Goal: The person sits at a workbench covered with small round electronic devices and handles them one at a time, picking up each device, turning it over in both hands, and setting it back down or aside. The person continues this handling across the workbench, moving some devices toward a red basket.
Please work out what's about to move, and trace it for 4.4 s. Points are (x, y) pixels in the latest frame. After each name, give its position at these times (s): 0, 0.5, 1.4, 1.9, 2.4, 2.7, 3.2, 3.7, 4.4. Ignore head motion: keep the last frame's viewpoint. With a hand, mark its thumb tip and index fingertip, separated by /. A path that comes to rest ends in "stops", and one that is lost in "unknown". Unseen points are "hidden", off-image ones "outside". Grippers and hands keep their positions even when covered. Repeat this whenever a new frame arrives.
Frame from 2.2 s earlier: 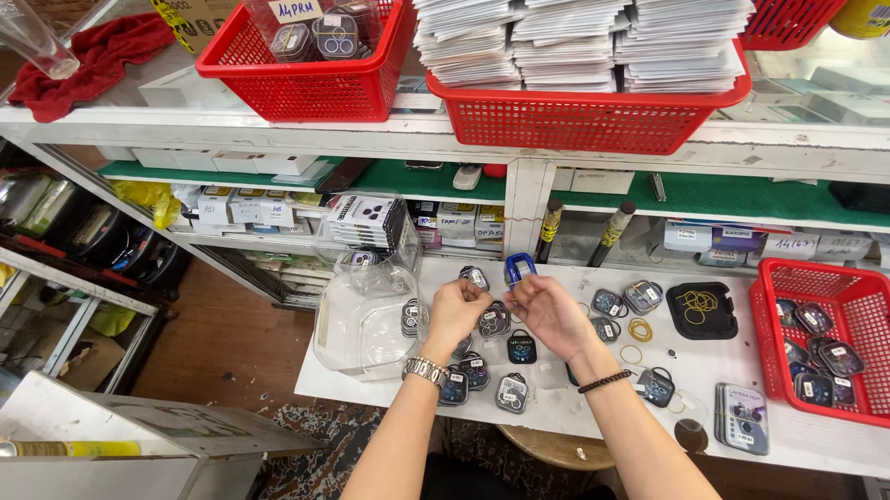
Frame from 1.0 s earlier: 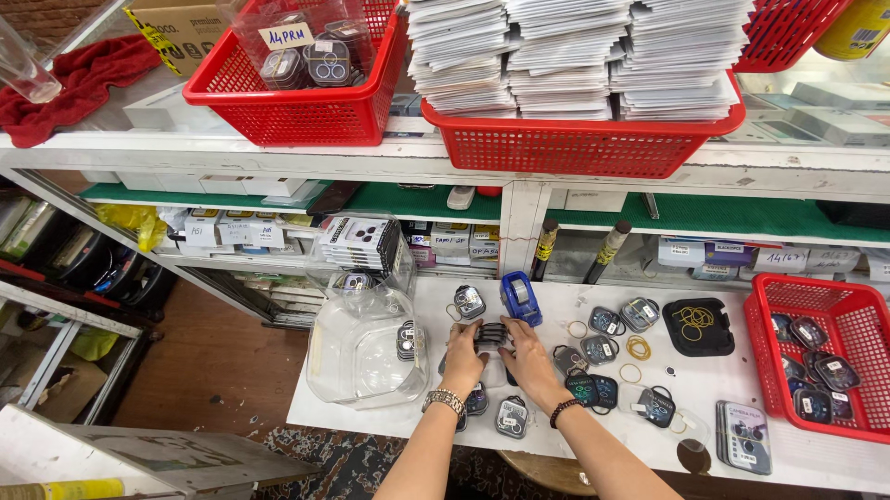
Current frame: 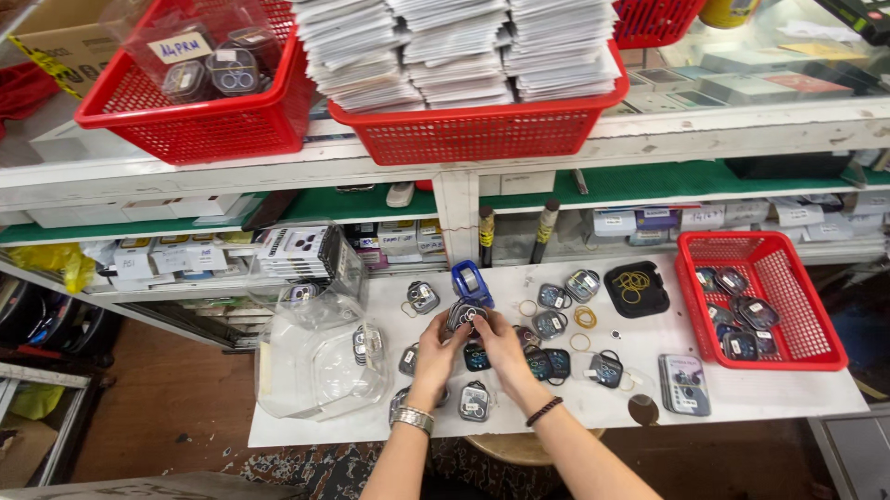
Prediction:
stack of lens protector cases: (464, 317) (489, 330) (504, 312) (533, 307) (503, 282) (483, 294) (345, 348) (336, 354) (336, 356)
left hand: (470, 322)/(461, 305) (490, 336)/(469, 309) (503, 316)/(495, 299) (526, 318)/(524, 294) (497, 286)/(503, 283) (480, 298)/(470, 277) (352, 341)/(326, 340) (350, 326)/(344, 325) (460, 356)/(461, 340)
right hand: (472, 307)/(472, 299) (496, 331)/(499, 307) (543, 289)/(524, 271) (527, 324)/(528, 299) (545, 303)/(553, 277) (492, 292)/(481, 275) (498, 362)/(496, 348) (513, 399)/(506, 360) (484, 373)/(476, 337)

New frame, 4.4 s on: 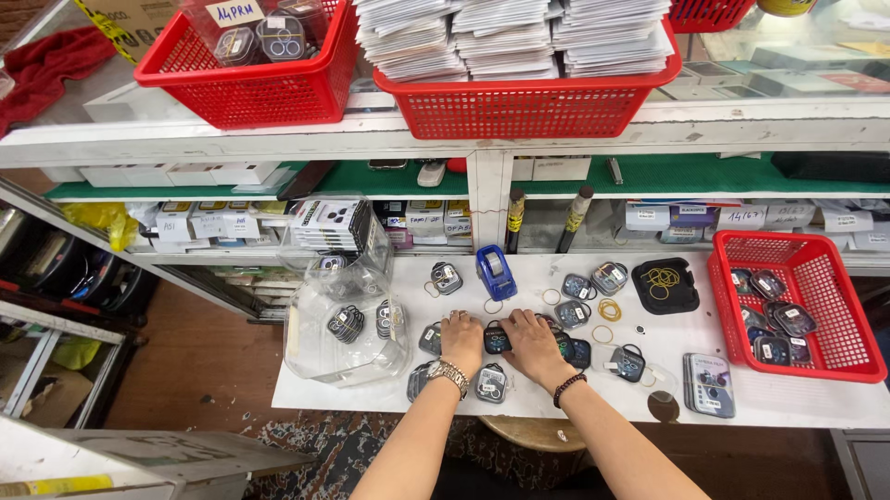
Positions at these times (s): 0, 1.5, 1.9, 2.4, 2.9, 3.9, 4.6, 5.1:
black-backed case with blue lens rings: (496, 339) (563, 304) (548, 299) (653, 294) (752, 297) stops
black-backed case with silver lens rings: hidden hidden hidden hidden (552, 330) (497, 314) (484, 300) (490, 297)
clear gray lens protector case: (489, 383) (489, 383) (489, 383) (489, 383) (489, 383) (489, 383) (509, 337) (492, 355)
left hand: (475, 334)/(477, 319) (567, 311)/(569, 291) (555, 307)/(547, 283) (594, 306)/(576, 290) (513, 291)/(514, 291) (495, 308)/(505, 300) (480, 300)/(483, 293) (481, 299)/(487, 293)
right hand: (499, 354)/(494, 316) (569, 311)/(570, 293) (561, 307)/(556, 292) (669, 301)/(672, 284) (610, 298)/(613, 281) (508, 329)/(522, 288) (502, 355)/(509, 317) (504, 311)/(510, 274)

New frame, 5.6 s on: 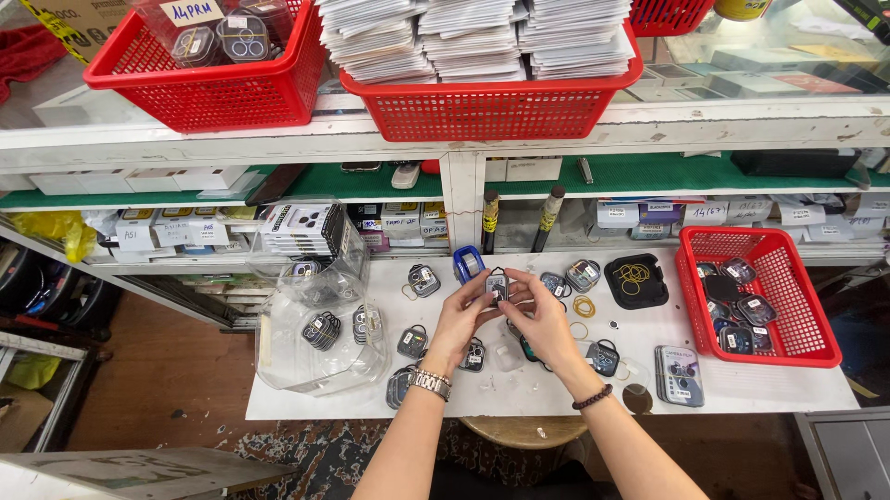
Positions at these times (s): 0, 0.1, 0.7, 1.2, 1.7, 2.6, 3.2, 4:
black-backed case with silver lens rings: (496, 286) (498, 283) (507, 300) (513, 314) (521, 302) (524, 301) (499, 295) (501, 295)
left hand: (490, 291)/(493, 268) (501, 293)/(501, 274) (522, 318)/(509, 281) (530, 326)/(508, 293) (511, 295)/(512, 279) (527, 307)/(522, 283) (484, 274)/(518, 276) (480, 277)/(507, 278)
right hand: (501, 306)/(504, 274) (501, 312)/(504, 278) (522, 298)/(513, 286) (525, 297)/(512, 307) (531, 288)/(516, 291) (529, 289)/(513, 292) (523, 297)/(518, 267) (513, 305)/(510, 273)

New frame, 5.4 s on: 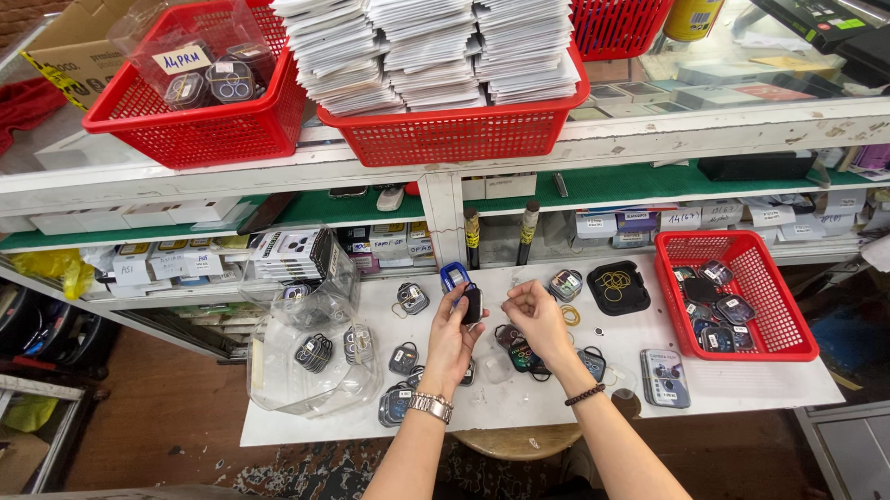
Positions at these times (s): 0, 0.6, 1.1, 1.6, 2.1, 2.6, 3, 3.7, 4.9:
black-backed case with silver lens rings: (471, 306) (476, 296) (477, 301) (479, 300) (474, 303) (480, 305) (478, 304) (477, 312) (495, 307)
left hand: (464, 298)/(468, 284) (471, 306)/(475, 283) (480, 305)/(470, 288) (480, 304)/(471, 288) (478, 306)/(468, 291) (484, 308)/(475, 291) (470, 297)/(474, 287) (475, 297)/(481, 300) (486, 305)/(482, 284)
right hand: (507, 300)/(505, 300) (482, 316)/(477, 281) (497, 304)/(497, 300) (498, 305)/(498, 302) (496, 310)/(496, 304) (500, 309)/(502, 308) (493, 308)/(488, 302) (483, 322)/(479, 299) (505, 296)/(501, 292)

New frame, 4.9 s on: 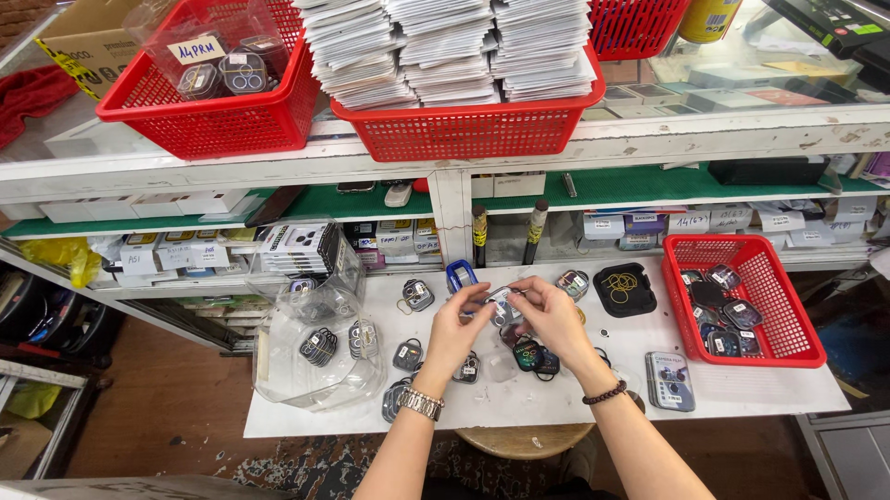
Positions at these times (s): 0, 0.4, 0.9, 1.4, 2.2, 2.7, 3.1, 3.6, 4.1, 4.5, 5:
left hand: (494, 306)/(490, 284) (494, 309)/(488, 299) (496, 307)/(494, 301) (494, 304)/(493, 296) (495, 300)/(488, 298) (504, 301)/(489, 297) (497, 306)/(490, 305) (493, 306)/(512, 307) (483, 296)/(503, 295) (490, 305)/(508, 304) (477, 294)/(496, 287)
right hand: (513, 297)/(509, 292) (509, 298)/(500, 295) (511, 297)/(503, 294) (512, 297)/(504, 292) (510, 297)/(506, 291) (520, 296)/(512, 289) (528, 303)/(516, 301) (529, 299)/(514, 295) (501, 323)/(498, 282) (512, 312)/(513, 278) (502, 318)/(501, 275)

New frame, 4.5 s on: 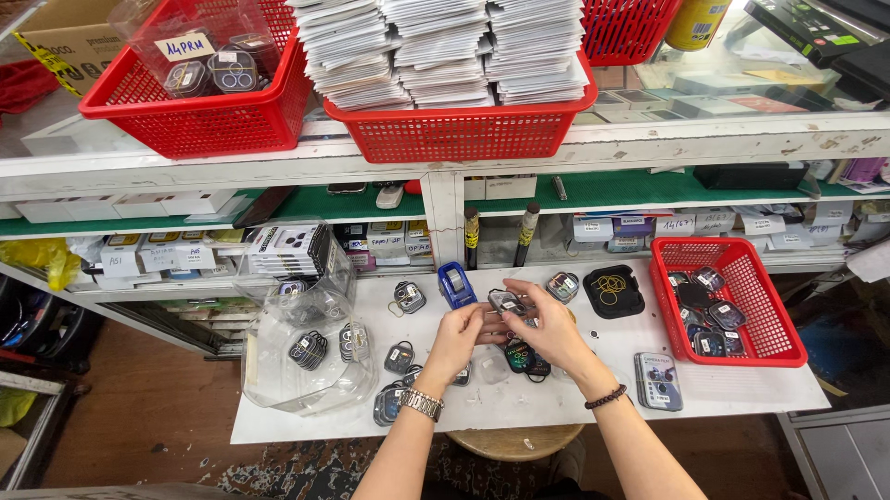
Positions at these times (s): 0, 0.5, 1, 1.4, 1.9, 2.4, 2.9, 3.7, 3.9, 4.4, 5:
black-backed case with blue lens rings: (694, 296) (694, 296) (694, 296) (694, 296) (694, 296) (694, 296) (692, 293) (622, 268) (537, 272) (438, 298) (438, 305)
black-backed case with silver lens rings: (506, 303) (492, 301) (486, 303) (477, 301) (465, 325) (467, 323) (471, 328) (471, 328) (471, 328) hidden hidden
left hand: (483, 309)/(502, 308) (470, 298)/(489, 291) (476, 300)/(485, 283) (470, 293)/(485, 284) (458, 302)/(464, 309) (463, 300)/(458, 308) (606, 301)/(602, 293) (591, 281)/(598, 285) (529, 276)/(534, 270) (421, 302)/(430, 282) (430, 317)/(433, 290)
right hand: (506, 316)/(506, 282) (496, 322)/(495, 279) (485, 312)/(480, 291) (484, 305)/(482, 286) (497, 296)/(487, 296) (503, 300)/(502, 290) (687, 271)/(696, 268) (636, 266)/(643, 247) (551, 278)/(557, 255) (454, 307)/(444, 292) (440, 324)/(430, 287)

